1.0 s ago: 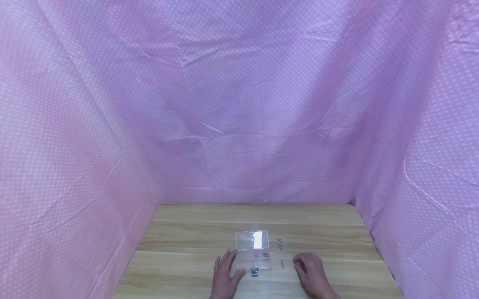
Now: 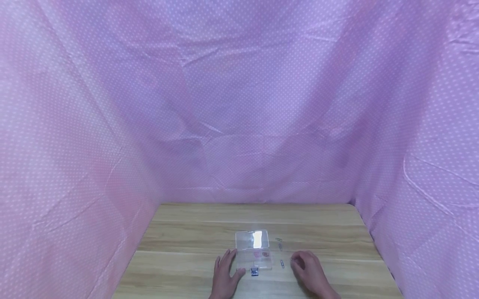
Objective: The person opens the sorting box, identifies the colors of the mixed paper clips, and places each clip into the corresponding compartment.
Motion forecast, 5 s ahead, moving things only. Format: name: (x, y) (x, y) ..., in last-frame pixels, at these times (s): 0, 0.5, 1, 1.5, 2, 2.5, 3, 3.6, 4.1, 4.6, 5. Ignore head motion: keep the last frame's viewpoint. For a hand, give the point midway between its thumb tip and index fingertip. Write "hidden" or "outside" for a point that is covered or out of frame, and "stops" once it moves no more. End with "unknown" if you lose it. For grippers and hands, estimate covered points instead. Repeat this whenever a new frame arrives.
blue paper clip: (291, 261) (286, 261) (281, 258) (273, 256) (265, 256) (265, 257) (264, 258) (265, 261) stops
right hand: (290, 264) (286, 265) (280, 264) (272, 262) (265, 262) (263, 262) (263, 262) (263, 261) (268, 261) (276, 261) (283, 264)

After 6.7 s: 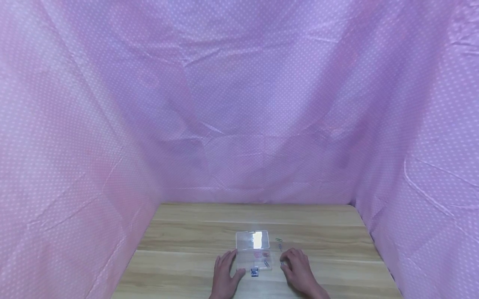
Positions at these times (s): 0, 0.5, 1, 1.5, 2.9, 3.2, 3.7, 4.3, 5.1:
dark blue paper clip: (282, 263) (282, 264) (283, 264) (284, 263) (265, 259) (263, 259) (258, 263) stops
right hand: (280, 268) (281, 268) (283, 268) (282, 267) (264, 264) (262, 264) (262, 262) (261, 260) (274, 253)

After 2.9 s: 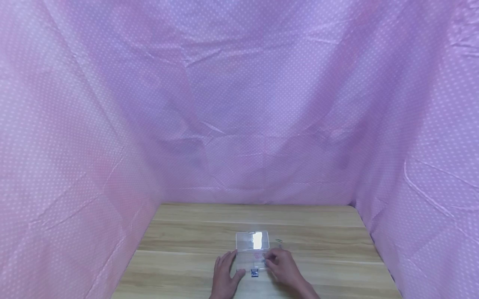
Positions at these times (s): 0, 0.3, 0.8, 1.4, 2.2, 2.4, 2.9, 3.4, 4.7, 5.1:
right hand: (264, 264) (262, 264) (261, 262) (261, 261) (274, 253) (277, 251) stops

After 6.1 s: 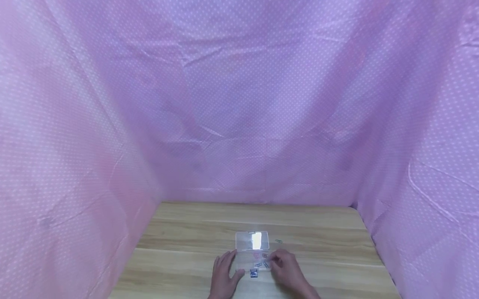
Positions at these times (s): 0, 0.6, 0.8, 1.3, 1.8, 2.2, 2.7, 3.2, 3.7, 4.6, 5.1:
green paper clip: (278, 241) (278, 241) (278, 241) (278, 241) (278, 241) (278, 241) (281, 244) (281, 245) (281, 245) (287, 246) (289, 247)
right hand: (268, 266) (268, 266) (273, 263) (282, 254) (282, 248) (280, 246) (280, 248) (280, 249) (281, 249) (286, 251) (288, 252)

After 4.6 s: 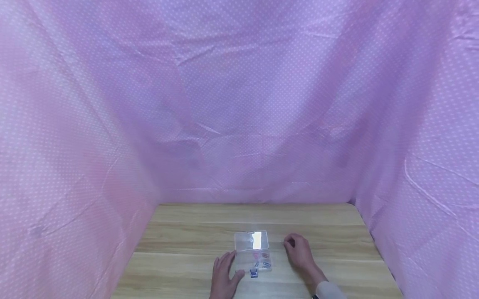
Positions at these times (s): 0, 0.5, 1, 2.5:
green paper clip: (284, 242) (286, 243) (277, 243) (249, 253)
right hand: (283, 246) (285, 247) (277, 247) (247, 257)

